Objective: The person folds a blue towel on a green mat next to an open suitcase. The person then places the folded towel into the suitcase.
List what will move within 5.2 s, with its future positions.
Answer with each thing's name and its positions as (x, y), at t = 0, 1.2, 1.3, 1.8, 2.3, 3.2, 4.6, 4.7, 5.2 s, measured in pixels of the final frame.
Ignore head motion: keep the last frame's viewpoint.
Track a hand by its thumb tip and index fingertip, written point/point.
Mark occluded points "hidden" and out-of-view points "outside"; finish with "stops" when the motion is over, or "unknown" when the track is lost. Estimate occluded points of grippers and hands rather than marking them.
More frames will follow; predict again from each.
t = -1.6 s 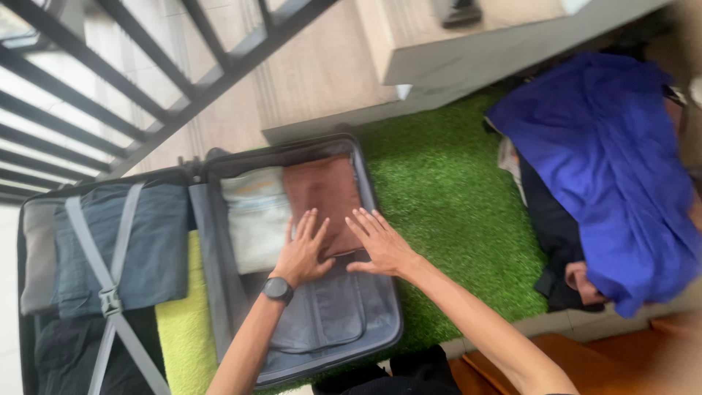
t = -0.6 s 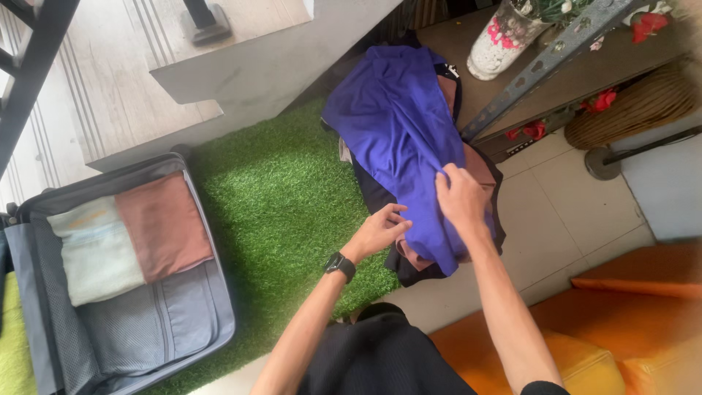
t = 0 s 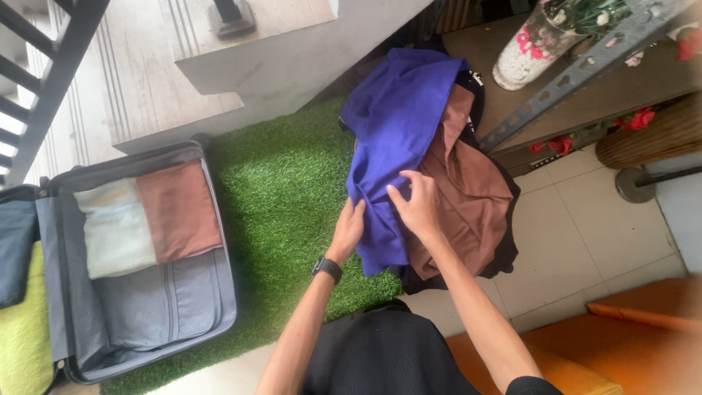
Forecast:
blue towel: (395, 137) (380, 130) (380, 128) (352, 150) (290, 244) (254, 180) (311, 252) (302, 242) (307, 205)
left hand: (361, 200)/(357, 188) (330, 236)/(321, 228) (309, 226)/(318, 231) (235, 224)/(256, 235) (194, 307)/(187, 309) (179, 238)/(131, 227) (253, 344)/(263, 343) (232, 319)/(244, 305) (208, 189)/(199, 187)
right hand: (389, 190)/(403, 174) (333, 221)/(330, 229) (320, 231)/(321, 230) (363, 216)/(352, 215) (377, 270)/(379, 265) (399, 222)/(389, 209) (420, 297)/(414, 290) (415, 260)/(406, 252) (363, 129)/(364, 120)

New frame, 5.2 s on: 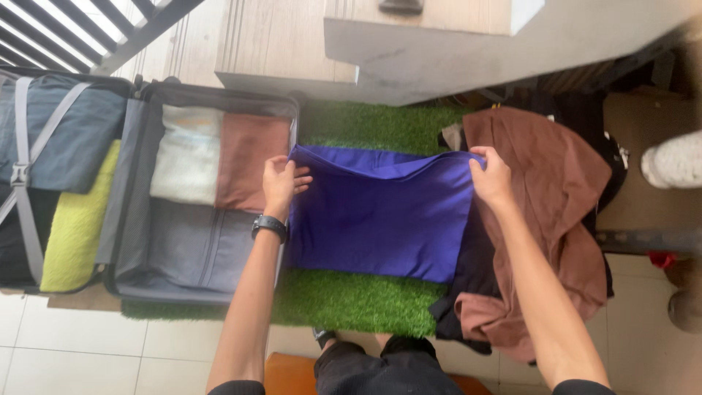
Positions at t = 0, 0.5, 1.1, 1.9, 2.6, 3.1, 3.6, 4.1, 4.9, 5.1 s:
blue towel: (380, 213) (377, 219) (384, 219) (343, 197) (354, 219) (357, 207) (366, 216) (363, 220) (362, 225) (361, 226)
left hand: (291, 163)/(282, 156) (319, 270)/(318, 270) (302, 272)/(305, 272) (250, 365)/(252, 357) (407, 335)/(398, 322) (301, 283)/(291, 284) (305, 295)/(306, 299) (308, 301)/(310, 298) (306, 308)/(304, 306) (301, 306)/(299, 305)
right hand: (472, 160)/(475, 150) (424, 268)/(431, 267) (458, 264)/(457, 262) (410, 89)/(415, 81) (420, 177)/(420, 172) (410, 288)/(421, 284) (431, 294)/(436, 300) (409, 318)/(410, 306) (425, 322)/(423, 313) (418, 326)/(420, 319)

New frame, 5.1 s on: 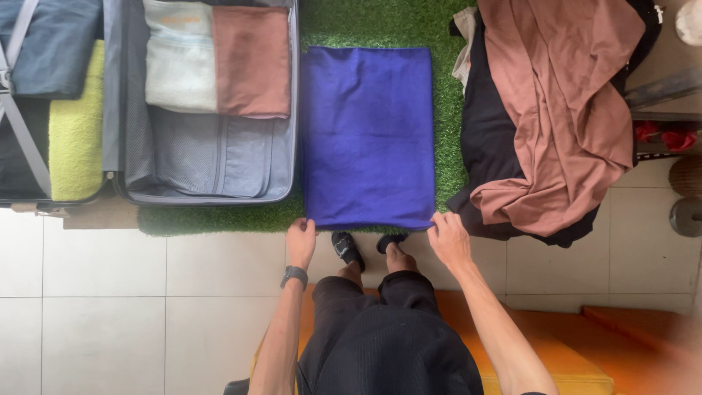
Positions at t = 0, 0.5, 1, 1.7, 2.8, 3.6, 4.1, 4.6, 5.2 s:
blue towel: (369, 137) (370, 147) (374, 162) (372, 173) (386, 169) (385, 171) (385, 169) stops
left hand: (312, 220)/(309, 220) (320, 231)/(311, 231) (318, 222)/(305, 219) (316, 179)/(303, 174) (323, 170)/(312, 169) (330, 168)/(325, 168) (335, 181)/(328, 189) (323, 222)/(321, 231) (324, 229)/(320, 237)
right hand: (432, 226)/(433, 220) (430, 227)/(439, 221) (407, 201)/(413, 194) (320, 102)/(309, 89) (334, 93)/(333, 89) (337, 95)/(338, 98) (338, 91)/(340, 93) (335, 87)/(337, 87) (329, 82)/(338, 82)

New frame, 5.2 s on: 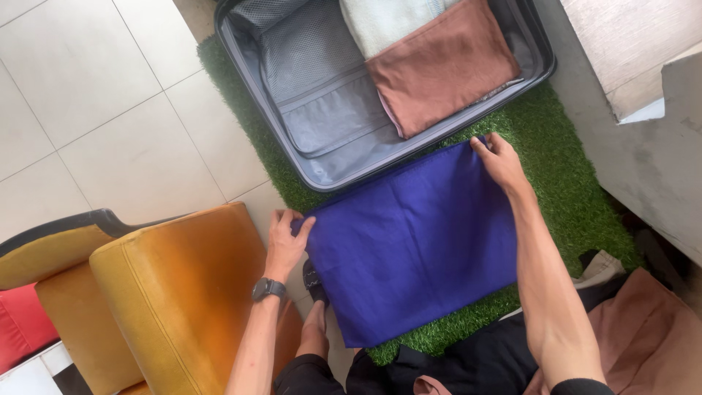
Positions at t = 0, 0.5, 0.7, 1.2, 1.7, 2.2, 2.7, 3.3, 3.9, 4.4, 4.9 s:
blue towel: (411, 239) (409, 238) (407, 237) (408, 238) (408, 236) (406, 237) (415, 238) (416, 233) (420, 233) (416, 229) (421, 224)
left hand: (310, 221)/(300, 220) (299, 218)/(296, 223) (294, 213)/(294, 220) (300, 215)/(296, 212) (362, 196)/(357, 195) (349, 189)/(349, 176) (386, 228)/(384, 200) (384, 229)/(373, 190) (341, 224)/(326, 198) (310, 235)/(314, 232) (317, 223)/(313, 213)
right hand: (474, 140)/(480, 147) (476, 140)/(475, 146) (477, 138)/(482, 141) (471, 134)/(486, 143) (480, 136)/(480, 139) (470, 136)/(479, 140) (421, 173)/(434, 153) (458, 149)/(483, 118) (392, 206)/(401, 176) (387, 248)/(406, 219) (484, 273)/(496, 277)

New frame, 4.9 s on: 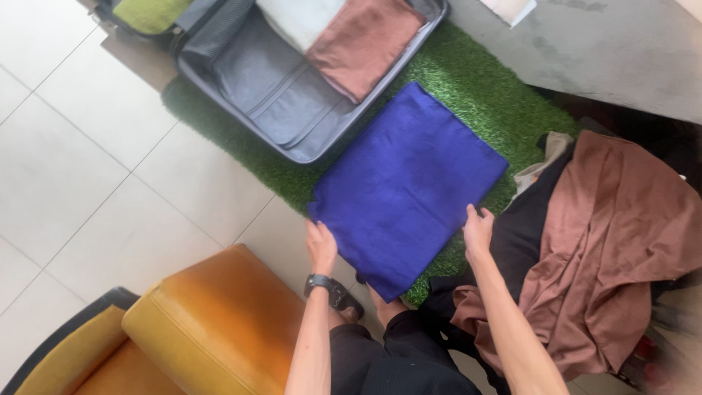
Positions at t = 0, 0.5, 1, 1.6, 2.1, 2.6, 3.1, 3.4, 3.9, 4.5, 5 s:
blue towel: (404, 189) (402, 192) (412, 179) (418, 188) (423, 190) (426, 194) (424, 189) (431, 192) (423, 191) stops
left hand: (319, 222)/(311, 219) (307, 212)/(311, 208) (331, 214)/(303, 212) (345, 218)/(317, 199) (406, 275)/(425, 251) (387, 285)/(408, 265) (392, 290)/(399, 287) (421, 287)/(434, 273) (414, 296)/(429, 284) (416, 294)/(444, 284) (409, 296)/(435, 288)
right hand: (470, 207)/(482, 209) (494, 154)/(492, 155) (490, 177)/(497, 179) (415, 270)/(416, 273) (410, 296)/(406, 297) (418, 303)/(431, 302) (407, 307)/(411, 306) (448, 290)/(451, 281) (424, 245)/(453, 224) (480, 163)/(517, 156) (442, 180)/(461, 152)

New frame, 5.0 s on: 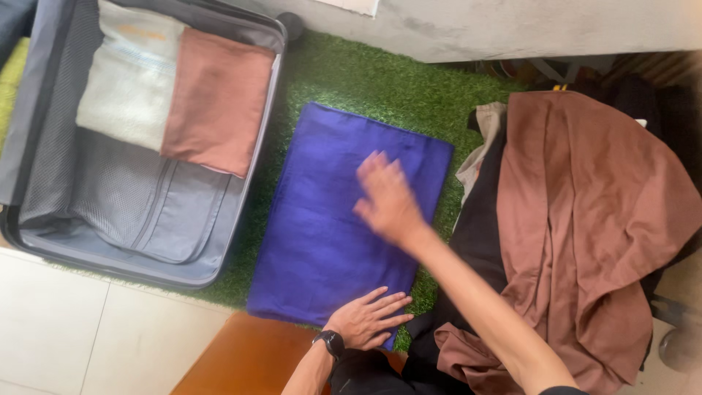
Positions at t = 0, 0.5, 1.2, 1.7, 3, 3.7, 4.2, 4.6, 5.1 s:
blue towel: (349, 222) (340, 220) (337, 218) (335, 224) (340, 230) (349, 232) (351, 236) stops
left hand: (387, 335)/(410, 314) (381, 336)/(404, 312) (385, 338)/(408, 318) (383, 326)/(390, 301) (262, 286)/(253, 283) (323, 300)/(318, 270) (281, 306)/(268, 273) (258, 320)/(267, 297) (267, 308)/(281, 295)
right hand: (361, 206)/(365, 167) (326, 240)/(303, 211) (293, 238)/(283, 201) (271, 315)/(259, 283) (324, 345)/(322, 334) (329, 321)/(344, 292) (380, 347)/(378, 317) (383, 351)/(389, 331) (393, 348)/(390, 335)

